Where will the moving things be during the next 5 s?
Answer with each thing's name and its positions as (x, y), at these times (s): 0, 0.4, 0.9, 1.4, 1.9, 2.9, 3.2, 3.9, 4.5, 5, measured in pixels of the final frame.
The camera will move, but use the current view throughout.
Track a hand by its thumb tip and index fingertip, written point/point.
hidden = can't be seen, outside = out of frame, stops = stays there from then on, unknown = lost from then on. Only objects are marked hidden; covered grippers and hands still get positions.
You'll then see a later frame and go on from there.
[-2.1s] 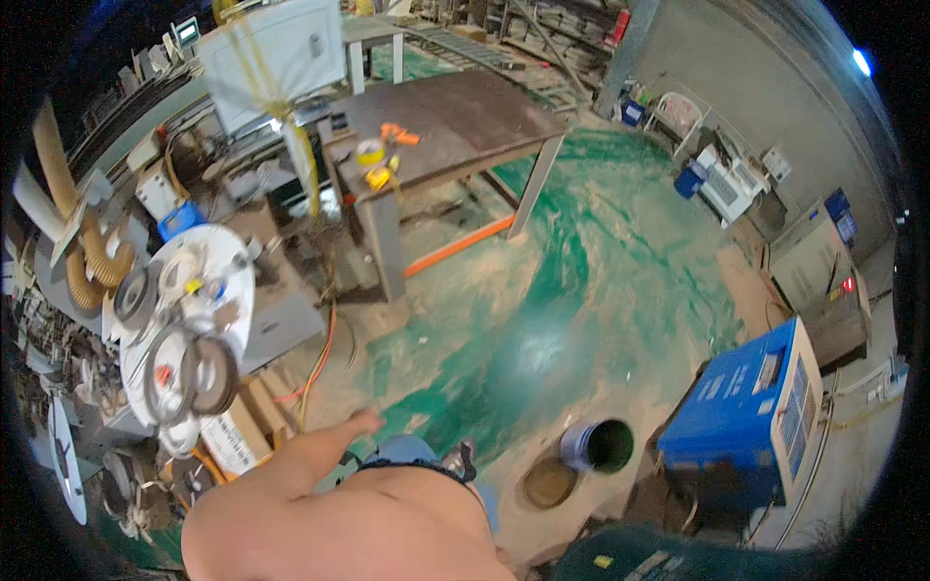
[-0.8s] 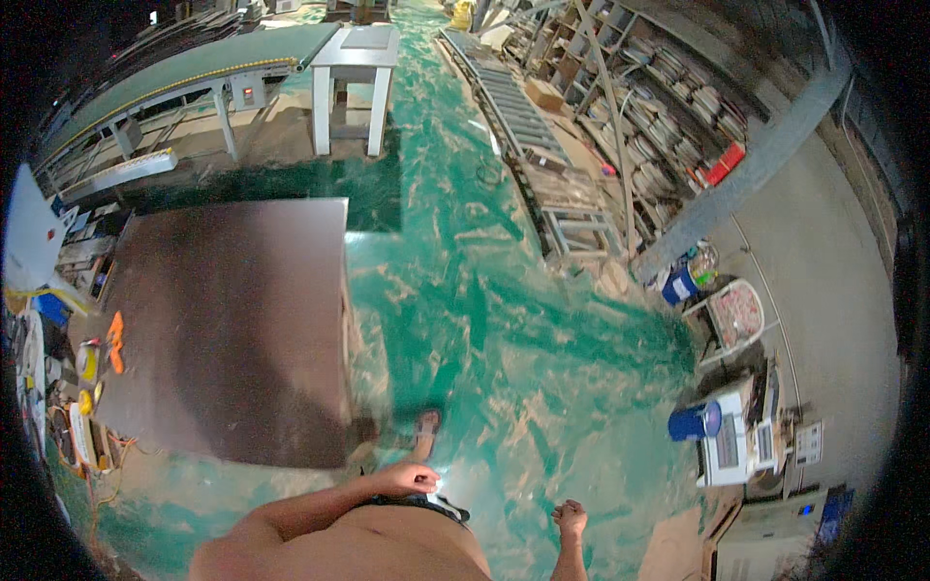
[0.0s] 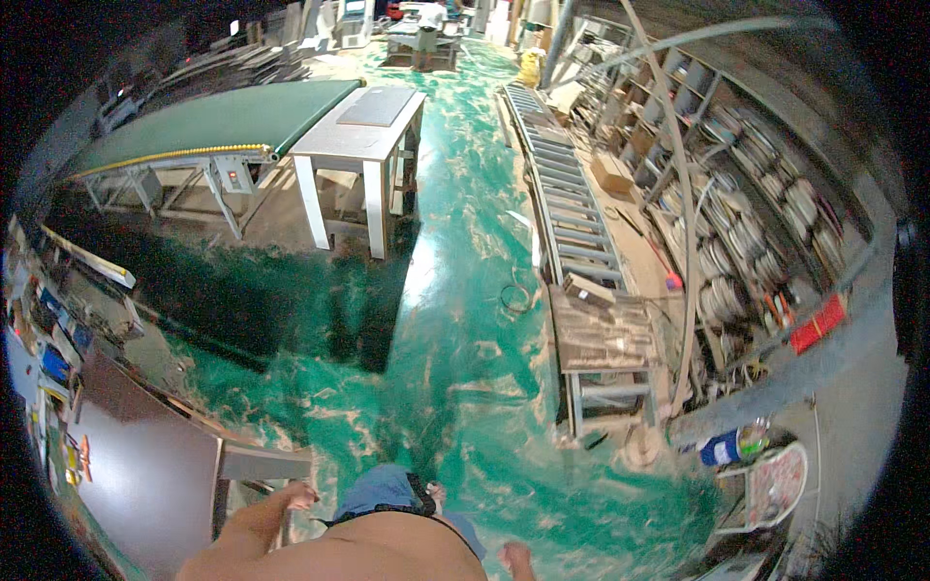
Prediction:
left hand: (316, 499)/(317, 500) (357, 451)/(354, 453) (366, 297)/(365, 302) (400, 187)/(394, 188) (381, 151)/(365, 143) (449, 97)/(445, 101) (453, 104)/(449, 108) (437, 108)/(434, 111) (437, 87)/(436, 89) (438, 74)/(438, 76)
right hand: (507, 544)/(502, 546) (537, 406)/(535, 406) (508, 364)/(507, 369) (527, 228)/(525, 230) (503, 219)/(505, 225) (493, 153)/(492, 156) (496, 169)/(495, 170) (495, 118)/(493, 119) (495, 94)/(495, 97) (485, 83)/(484, 83)

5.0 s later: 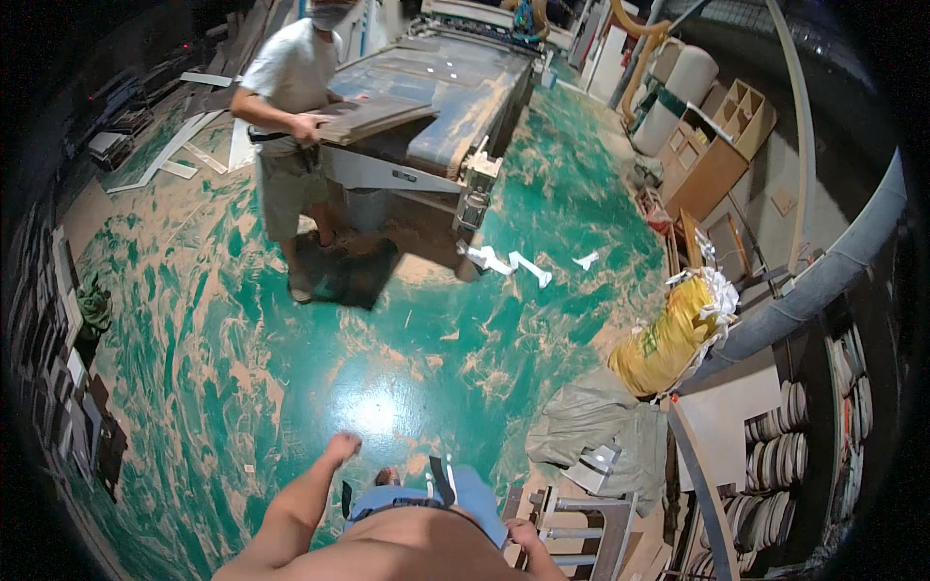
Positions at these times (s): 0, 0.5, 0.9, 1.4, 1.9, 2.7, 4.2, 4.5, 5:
long grey-brown panel with white label: hidden (451, 63) (451, 63) (451, 63) (451, 63) (451, 63) (451, 63) (401, 103) (388, 77)
left hand: (359, 442)/(358, 447) (449, 355)/(452, 357) (491, 289)/(491, 294) (447, 275)/(445, 282) (412, 360)/(416, 362) (265, 216)/(267, 218) (252, 91)/(249, 94) (338, 60)/(336, 62) (368, 72)/(378, 75)
right hand: (508, 526)/(504, 528) (555, 431)/(551, 441) (557, 312)/(555, 315) (568, 289)/(566, 293) (480, 177)/(475, 177) (377, 121)/(376, 123) (351, 82)/(357, 90) (346, 87)/(350, 96) (346, 82)/(345, 88)

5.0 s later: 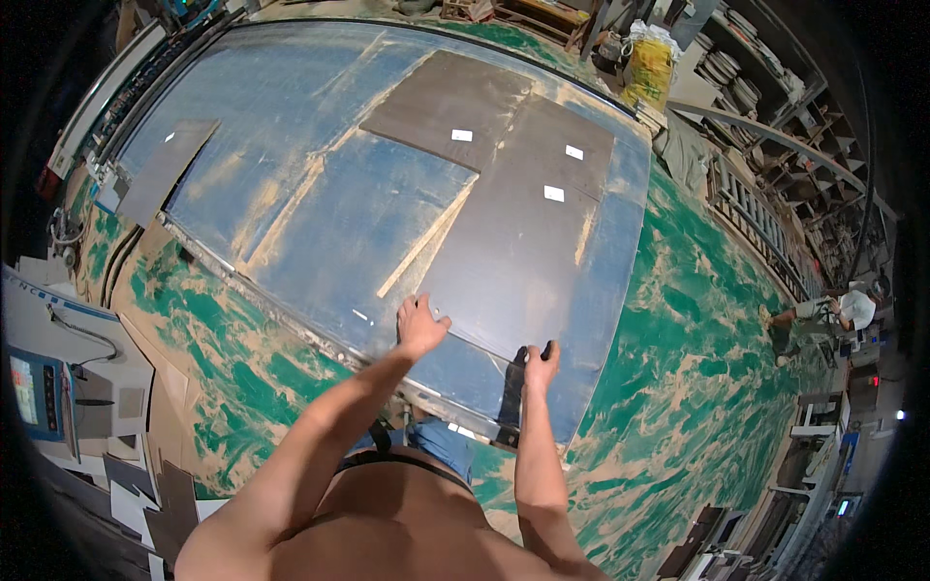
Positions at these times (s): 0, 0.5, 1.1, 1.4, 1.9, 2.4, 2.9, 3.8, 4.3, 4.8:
long grey-brown panel with white label: (506, 261) (485, 264) (435, 141) (439, 118) (443, 110) (447, 113) (448, 98) (448, 98) (448, 98) (477, 70)
small grey-brown panel with white label: (567, 142) (567, 142) (567, 142) (567, 142) (560, 142) (563, 145) (564, 147) (553, 141) (452, 116) (452, 115)
wide grey-brown panel with white label: (443, 109) (443, 109) (443, 109) hidden hidden hidden hidden hidden hidden (428, 164)
left hand: (446, 319)/(426, 297) (413, 315)/(401, 321) (369, 181)/(367, 188) (374, 157)/(366, 149) (413, 144)/(421, 152) (417, 148)/(414, 169) (415, 159)/(416, 166) (517, 146)/(508, 140) (397, 120)/(384, 114) (399, 126)/(384, 125)
right hand: (537, 347)/(558, 342) (544, 357)/(537, 375) (492, 197)/(492, 218) (522, 181)/(524, 190) (563, 180)/(551, 184) (552, 181)/(552, 190) (594, 202)/(617, 214) (583, 218)/(597, 230) (486, 190)/(504, 170) (485, 163)/(512, 172)

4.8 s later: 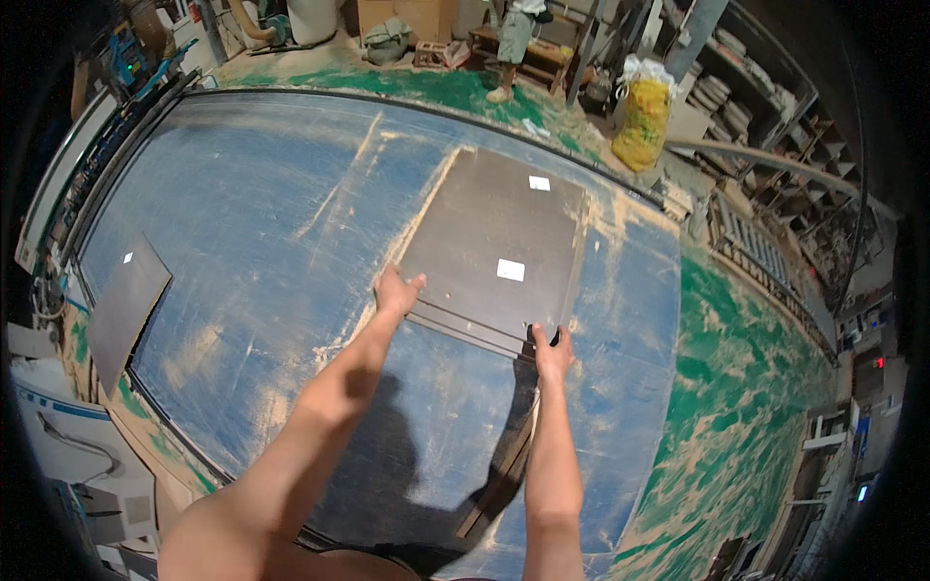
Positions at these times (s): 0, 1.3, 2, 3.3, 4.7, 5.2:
long grey-brown panel with white label: (511, 189) (386, 435) (441, 439) (441, 439) (337, 406) (199, 338)
small grey-brown panel with white label: (491, 269) (312, 527) (300, 524) (300, 524) (248, 497) (143, 417)
wide grey-brown panel with white label: (462, 331) (273, 458) (260, 457) (260, 457) (232, 419) (142, 366)
grey-brown panel with corner label: (126, 309) (126, 309) (151, 316) (174, 360) stops
left hand: (414, 277)/(391, 270) (267, 520)/(260, 501) (95, 353)/(101, 362) (149, 477)/(159, 484) (210, 443)/(213, 459) (133, 402)/(138, 419)
right hand: (535, 329)/(562, 328) outside outside outside outside/(368, 577) (228, 491)/(242, 501)

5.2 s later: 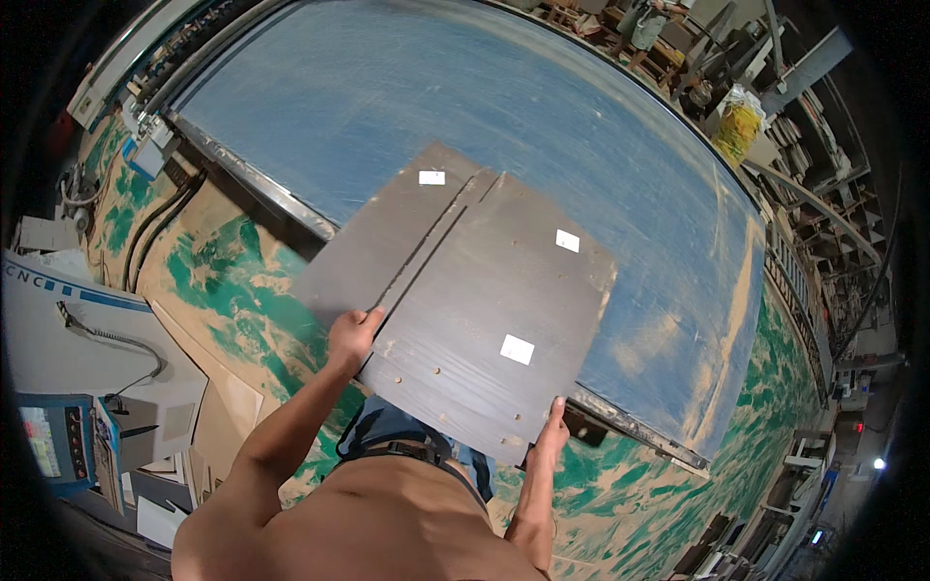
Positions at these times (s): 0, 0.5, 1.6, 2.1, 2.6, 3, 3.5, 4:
long grey-brown panel with white label: (520, 240) (470, 236) (468, 255) (464, 276) (605, 369) (676, 449) (712, 503) (746, 490)
small grey-brown panel with white label: (487, 331) (425, 312) (414, 300) (429, 318) (598, 406) (700, 472) (756, 493) (782, 475)
wide grey-brown panel with white label: (429, 261) (366, 259) hidden hidden hidden hidden hidden hidden
left hand: (382, 309)/(373, 333) (285, 328)/(278, 329) (311, 327)/(320, 324) (293, 319)/(316, 318) (456, 279)/(439, 277) (698, 372)/(674, 353) (777, 421)/(763, 406) (796, 420)/(787, 405)
right hand: (562, 400)/(545, 411) (507, 394)/(507, 401) (518, 248)/(534, 259) (500, 239)/(516, 244) (690, 376)/(661, 378) (724, 481)/(703, 480) (745, 524)/(730, 526) (773, 505)/(760, 509)

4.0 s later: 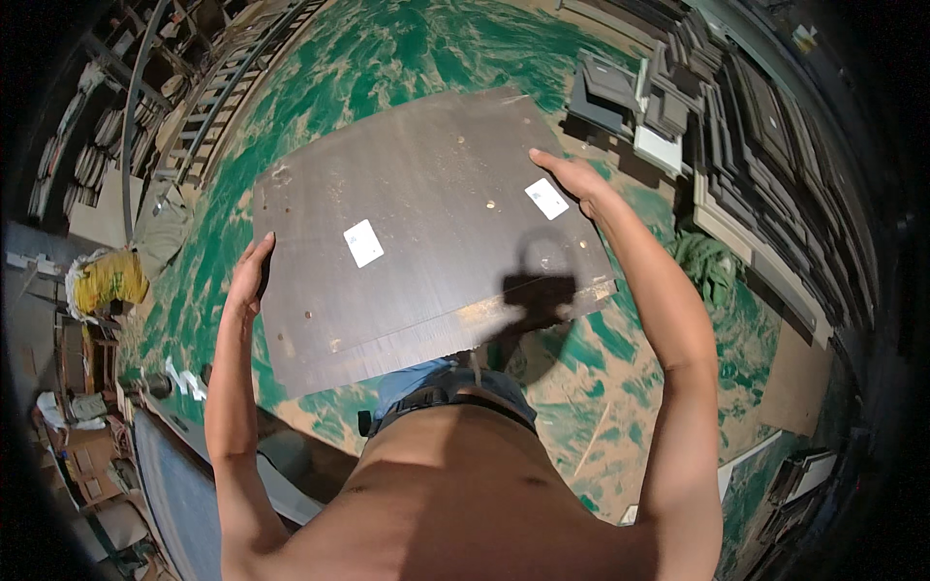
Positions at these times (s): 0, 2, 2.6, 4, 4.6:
long grey-brown panel with white label: (487, 218) outside outside outside outside
small grey-brown panel with white label: (407, 237) outside outside outside outside
left hand: (273, 235)/(269, 240) outside outside outside outside
right hand: (535, 150)/(544, 173) outside outside outside outside

